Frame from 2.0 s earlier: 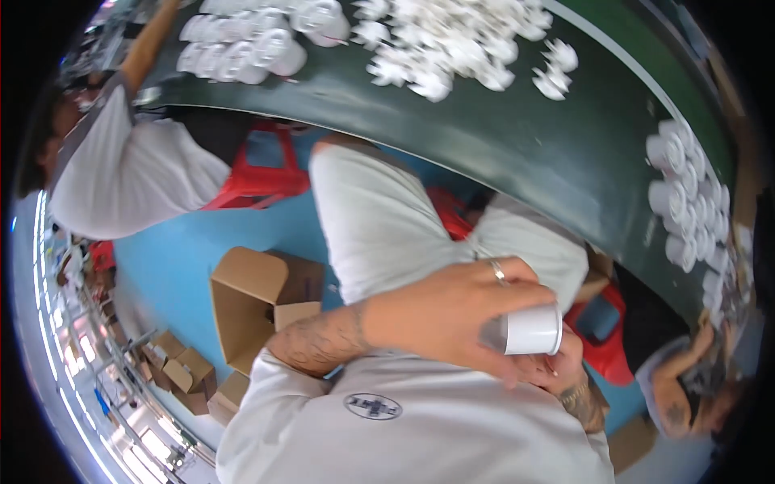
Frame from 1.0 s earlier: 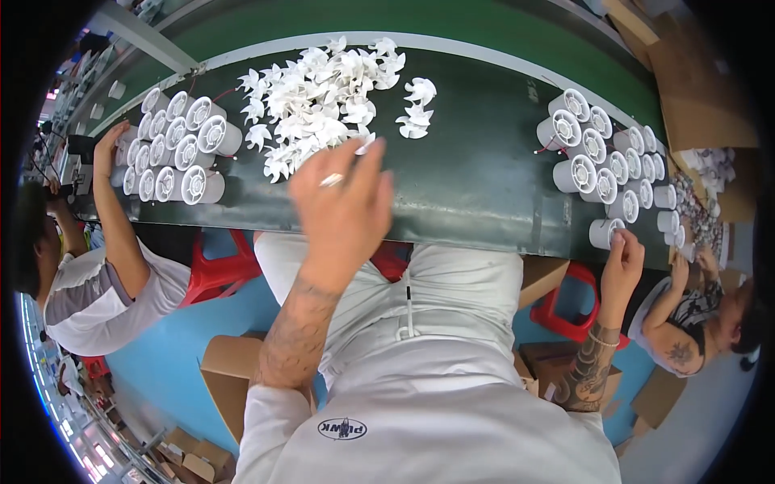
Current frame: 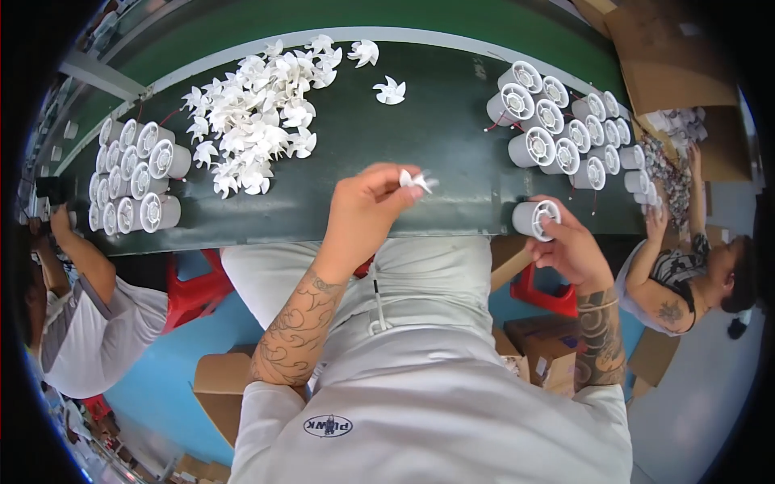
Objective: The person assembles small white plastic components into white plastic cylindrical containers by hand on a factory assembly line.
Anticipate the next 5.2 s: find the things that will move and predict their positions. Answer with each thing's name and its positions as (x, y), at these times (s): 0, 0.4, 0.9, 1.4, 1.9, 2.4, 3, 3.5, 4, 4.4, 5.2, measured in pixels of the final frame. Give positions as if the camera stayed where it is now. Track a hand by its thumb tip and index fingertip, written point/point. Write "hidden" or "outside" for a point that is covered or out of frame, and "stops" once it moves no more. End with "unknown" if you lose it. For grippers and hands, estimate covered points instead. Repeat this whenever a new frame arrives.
white cylindrical fan housing: (535, 219) (494, 306) (470, 327) (479, 331) (466, 336) (457, 327) (452, 310) (449, 311) (431, 287) (457, 272) (424, 265)
white plastic fan blade: (415, 181) (449, 332) (446, 351) (451, 356) (441, 358) (444, 348) (433, 326) (434, 335) (416, 316) (398, 296) hidden
left hand: (414, 192)/(418, 177) (441, 326)/(452, 316) (444, 353)/(444, 338) (450, 362)/(438, 351) (449, 358)/(417, 343) (441, 350)/(425, 323) (437, 343)/(432, 311) (435, 338)/(432, 325) (424, 305)/(423, 300) (401, 306)/(394, 290) (403, 298)/(410, 290)
right hand: (544, 218)/(533, 202) (502, 283)/(462, 280) (487, 298)/(446, 313) (492, 308)/(442, 321) (496, 347)/(451, 324) (486, 303)/(438, 321) (478, 297)/(440, 307) (475, 292)/(431, 305) (454, 281)/(427, 239) (492, 230)/(435, 234) (463, 242)/(432, 237)

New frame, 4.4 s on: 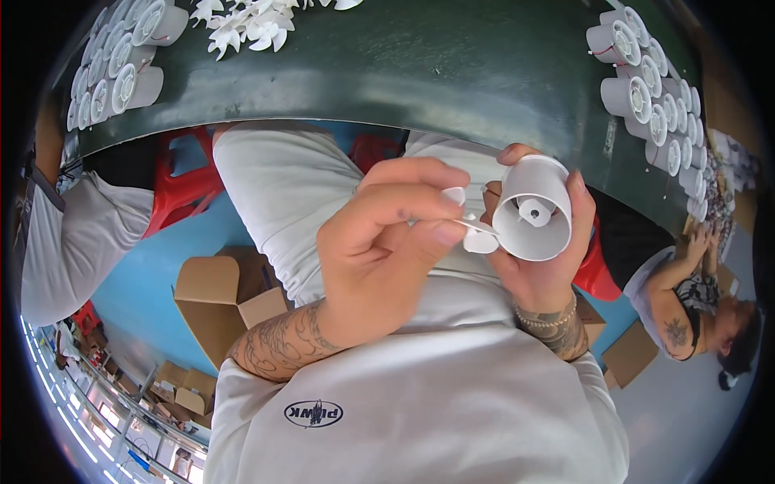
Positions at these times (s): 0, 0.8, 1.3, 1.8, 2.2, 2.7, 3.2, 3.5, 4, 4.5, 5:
white cylindrical fan housing: (533, 208) (504, 186) (491, 207) (490, 209) (485, 197) (473, 197) (482, 185) (485, 106) (473, 50) (476, 39) (479, 44)
white plastic fan blade: (472, 226) hidden hidden (483, 273) (474, 256) (474, 234) (474, 213) (487, 102) (476, 50) (479, 43) (482, 50)
left hand: (456, 240)/(453, 213) (449, 225)/(469, 217) (435, 244)/(454, 250) (444, 259)/(445, 255) (437, 248)/(441, 239) (448, 243)/(418, 172) (444, 216)/(444, 142) (467, 120)/(464, 67) (480, 87)/(465, 53) (479, 71)/(461, 39) (495, 68)/(476, 30)
right hand: (583, 168)/(507, 150) (556, 171)/(507, 151) (568, 182)/(482, 156) (578, 184)/(493, 155) (579, 172)/(492, 141) (562, 170)/(475, 143) (548, 147)/(466, 135) (543, 106)/(525, 82) (514, 61)/(511, 57) (508, 35)/(508, 34) (510, 37)/(506, 39)

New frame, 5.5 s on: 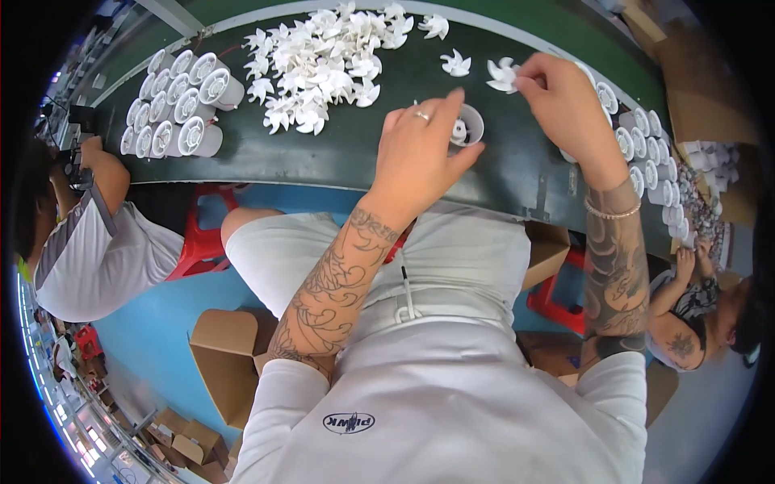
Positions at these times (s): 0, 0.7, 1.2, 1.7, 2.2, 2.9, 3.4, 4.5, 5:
white cylindrical fan housing: (463, 126) (427, 119) (420, 124) (484, 191) (475, 355) (538, 322) (490, 351) (444, 365) (445, 355)
white plastic fan blade: (503, 75) (493, 88) stops
white plastic fan blade: hidden hidden hidden hidden hidden (481, 190) (482, 364) (453, 393) (463, 382)
left hand: (473, 142)/(465, 100) (439, 134)/(425, 91) (408, 133)/(410, 109) (464, 206)/(468, 182) (374, 127)/(370, 105) (476, 196)/(479, 189) (466, 365)/(481, 353) (453, 383)/(447, 368) (451, 391)/(463, 355)
right hand: (523, 83)/(523, 82) (477, 137)/(471, 110) (460, 134)/(452, 111) (505, 213)/(486, 170) (474, 370)/(446, 358) (509, 365)/(524, 321) (486, 379)/(506, 324) (487, 405)/(482, 372) (484, 408)/(475, 372)

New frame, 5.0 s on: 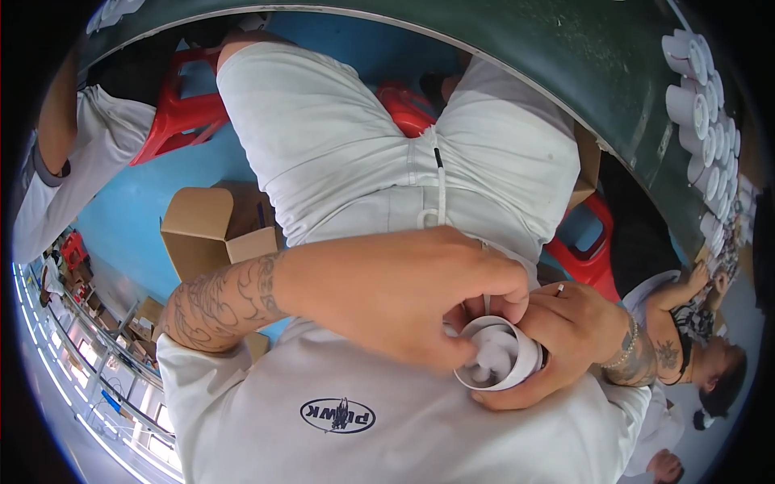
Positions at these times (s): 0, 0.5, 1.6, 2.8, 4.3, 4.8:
white cylindrical fan housing: (499, 353) (501, 313) hidden hidden hidden hidden
white cylindrical fan housing: (684, 54) (684, 54) (640, 46) (584, 217) (483, 359) (475, 362)
white plastic fan blade: hidden hidden hidden (575, 134) (470, 363) (464, 365)
left hand: (470, 364)/(496, 316) (478, 306)/(520, 227) outside (561, 136)/(583, 65) (453, 359)/(455, 343) (448, 370)/(431, 336)
right hand: (495, 377)/(501, 336) (509, 297)/(481, 257) (635, 66)/(666, 47) (570, 262)/(581, 176) (474, 383)/(488, 306) (471, 381)/(487, 319)

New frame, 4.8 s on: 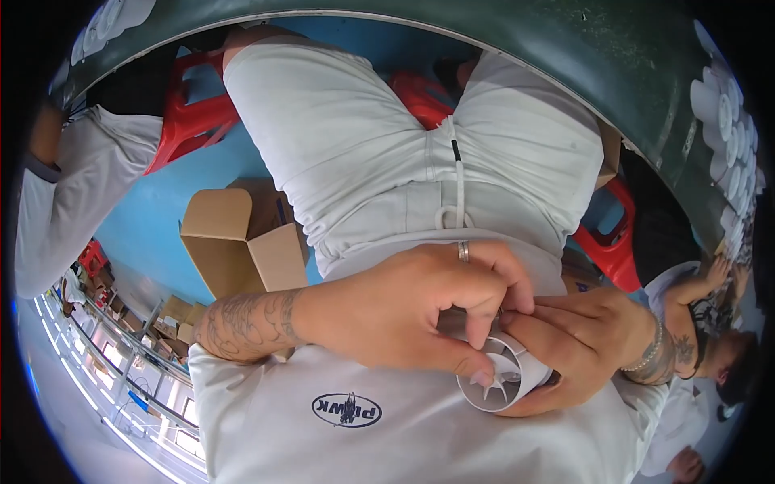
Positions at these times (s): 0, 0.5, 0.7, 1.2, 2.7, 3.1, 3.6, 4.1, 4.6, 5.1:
white cylindrical fan housing: (504, 370) (490, 376) (491, 375) (494, 369) (503, 345) (502, 185) (145, 25) hidden hidden hidden
white cylindrical fan housing: (708, 103) (708, 103) (708, 103) (708, 103) (708, 103) (708, 103) (708, 103) (689, 109) (681, 106) (680, 261)
white plastic fan blade: (493, 375) (475, 383) (479, 382) (483, 374) (495, 357) hidden hidden hidden hidden hidden
left hand: (477, 379)/(462, 348) (475, 389)/(462, 340) (478, 385)/(470, 337) (464, 361)/(486, 324) (477, 376)/(526, 296) (496, 226)/(486, 108) (134, 38)/(149, 35) unknown
right hand: (498, 385)/(517, 330) (492, 395)/(495, 329) (497, 400)/(491, 334) (499, 396)/(494, 332) (504, 377)/(497, 309) (513, 210)/(505, 133) (715, 165)/(730, 154) (679, 128)/(690, 127) (684, 111)/(665, 84) (690, 233)/(655, 196)

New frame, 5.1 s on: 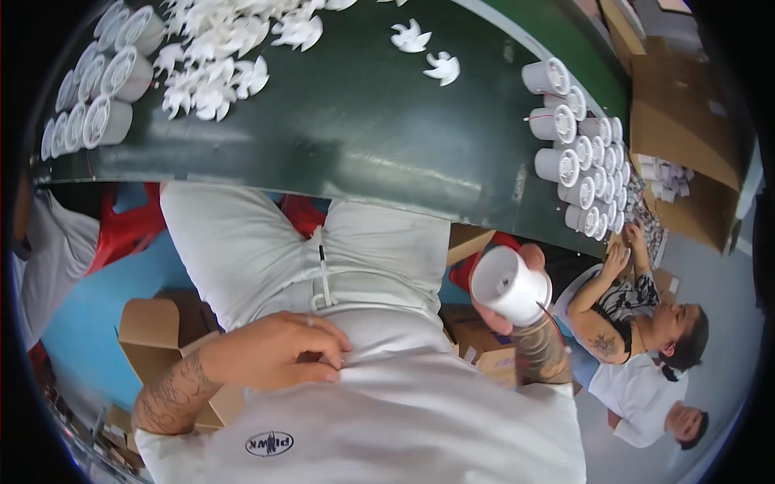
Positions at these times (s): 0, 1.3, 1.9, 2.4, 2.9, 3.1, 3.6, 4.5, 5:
white cylindrical fan housing: (510, 286) (423, 347) (420, 347) (408, 346) (350, 322) (162, 227) (64, 149) (70, 134) (70, 134)
white cylindrical fan housing: (557, 166) (557, 166) (557, 166) (557, 166) (557, 166) (557, 166) (557, 166) (524, 169) (507, 197)
left hand: (332, 381)/(346, 362) (392, 359)/(402, 355) (399, 369)/(389, 353) (398, 374)/(391, 331) (374, 342)/(372, 276) (225, 225)/(167, 189) (79, 161)/(65, 158) (280, 114)/(287, 100) (325, 189)/(329, 174)
right hand: (524, 258)/(477, 247) (415, 328)/(397, 358) (455, 362)/(433, 328) (443, 328)/(412, 326) (385, 311)/(368, 280) (429, 266)/(431, 215) (555, 182)/(568, 163) (533, 169)/(536, 148) (524, 200)/(505, 170)

